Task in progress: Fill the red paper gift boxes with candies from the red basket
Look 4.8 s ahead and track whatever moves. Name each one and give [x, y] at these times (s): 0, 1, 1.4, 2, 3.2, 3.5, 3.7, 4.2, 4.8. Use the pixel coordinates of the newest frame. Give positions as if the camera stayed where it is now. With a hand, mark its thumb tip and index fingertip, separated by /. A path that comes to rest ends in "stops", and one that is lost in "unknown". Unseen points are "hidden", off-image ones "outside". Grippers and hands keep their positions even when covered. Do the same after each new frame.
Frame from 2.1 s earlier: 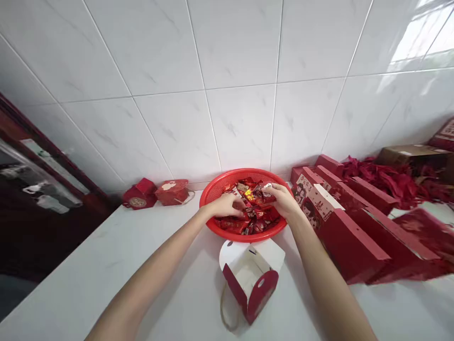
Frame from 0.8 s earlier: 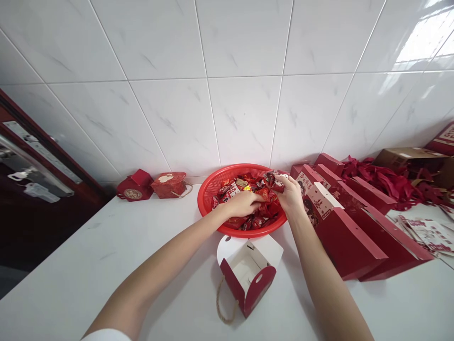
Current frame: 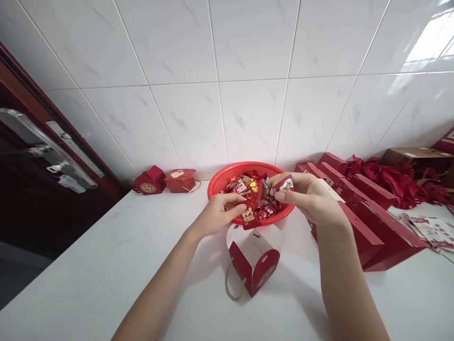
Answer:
handful of wrapped candies: [280, 189] [263, 227] [252, 229] [257, 222] [249, 268] [249, 268] [249, 268] hidden hidden
left hand: [248, 205]/[249, 209] [232, 227]/[236, 228] [233, 223]/[237, 227] [252, 233]/[249, 225] [243, 287]/[245, 242] [241, 284]/[242, 238] [245, 269]/[243, 235] [240, 260]/[244, 227] [253, 264]/[258, 248]
right hand: [273, 193]/[270, 190] [256, 238]/[261, 245] [252, 240]/[249, 245] [257, 223]/[258, 225] [264, 237]/[256, 231] [261, 242]/[264, 233] [260, 248]/[268, 240] [279, 284]/[268, 274] [266, 260]/[267, 237]

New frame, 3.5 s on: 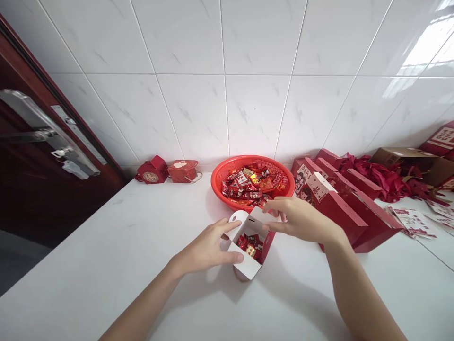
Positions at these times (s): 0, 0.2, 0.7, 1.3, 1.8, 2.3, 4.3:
small red gift box with rope handle: [252, 246] [252, 241] [254, 242] [256, 244] [257, 242] [257, 243] [398, 229]
left hand: [244, 257]/[243, 221] [247, 245]/[245, 219] [242, 239]/[245, 212] [254, 242]/[258, 230] [251, 245]/[256, 224] [254, 241]/[257, 216] [158, 209]/[156, 210]
right hand: [262, 223]/[264, 216] [261, 228]/[267, 223] [277, 257]/[267, 250] [265, 240]/[266, 221] [273, 237]/[270, 237] [280, 214]/[283, 220] [388, 202]/[399, 208]

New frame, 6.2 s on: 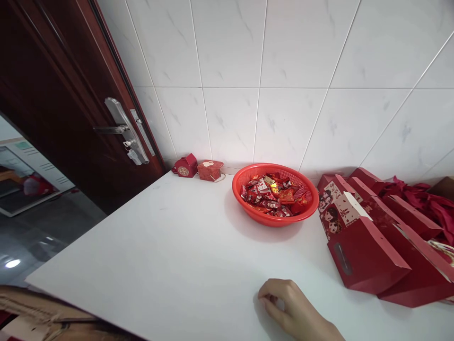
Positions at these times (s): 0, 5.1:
right hand: [267, 302]/[258, 309] [267, 293]/[258, 301]

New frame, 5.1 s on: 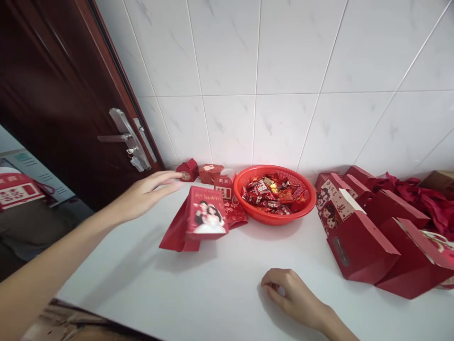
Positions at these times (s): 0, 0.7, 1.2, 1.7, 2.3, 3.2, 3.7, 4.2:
red gift box with wedding couple picture: [206, 213] [220, 261] [228, 262] [235, 250] [262, 240] [269, 253] [264, 259] [264, 259]
plain red tapered gift box: [179, 230] [194, 211] stops
red floral patterned gift box: [236, 214] [229, 206] stops
bunch of red gift boxes with gold emblems: hidden hidden [129, 247] [145, 241] stops
right hand: [271, 287]/[263, 295] [256, 282]/[258, 245] [238, 291]/[236, 247] [245, 263]/[242, 243] [282, 235]/[270, 240] [284, 225]/[284, 239] [293, 195]/[293, 205] [282, 215]/[277, 206]

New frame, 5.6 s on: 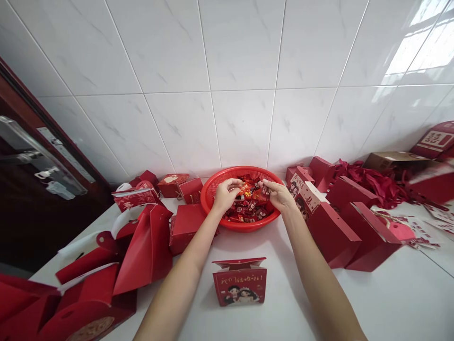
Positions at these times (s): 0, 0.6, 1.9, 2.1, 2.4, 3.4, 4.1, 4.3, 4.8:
left hand: [238, 189]/[242, 184] [243, 214]/[246, 212] [236, 227]/[241, 217] [235, 228]/[241, 220] [233, 224]/[232, 220] [257, 183]/[258, 172] [244, 211]/[252, 207] [243, 221]/[250, 216] [245, 197]/[245, 195]
right hand: [265, 175]/[261, 174] [265, 176]/[267, 181] [264, 180]/[265, 181] [264, 181]/[265, 182] [265, 183]/[264, 180] [260, 177]/[259, 181] [263, 178]/[264, 179] stops

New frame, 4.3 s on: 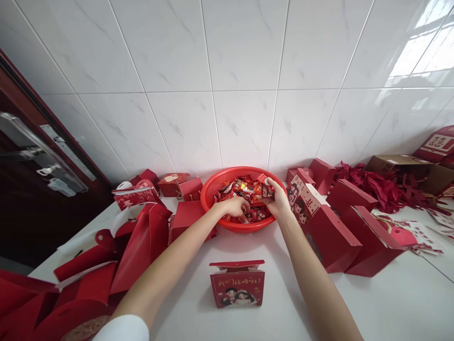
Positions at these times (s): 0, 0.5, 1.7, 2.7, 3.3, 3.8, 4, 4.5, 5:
red gift box with wedding couple picture: [238, 286] [238, 286] [245, 247] [246, 252] [246, 253] [247, 252] [246, 252] [248, 251] [249, 227]
handful of red wrapped candies: [267, 190] [265, 191] [271, 203] [253, 225] [248, 224] [242, 228] hidden hidden hidden
left hand: [242, 222]/[250, 217] [245, 199]/[245, 196] [234, 233]/[240, 230] [242, 253]/[247, 220] [242, 253]/[247, 224] [242, 254]/[250, 229] [242, 256]/[250, 233] [241, 252]/[247, 226] [235, 208]/[230, 188]
right hand: [265, 178]/[263, 180] [264, 178]/[264, 180] [265, 194]/[262, 197] [242, 239]/[261, 227] [235, 228]/[250, 229] [237, 222]/[241, 229] [238, 239]/[235, 246] [255, 214]/[253, 215] [256, 210]/[249, 197]

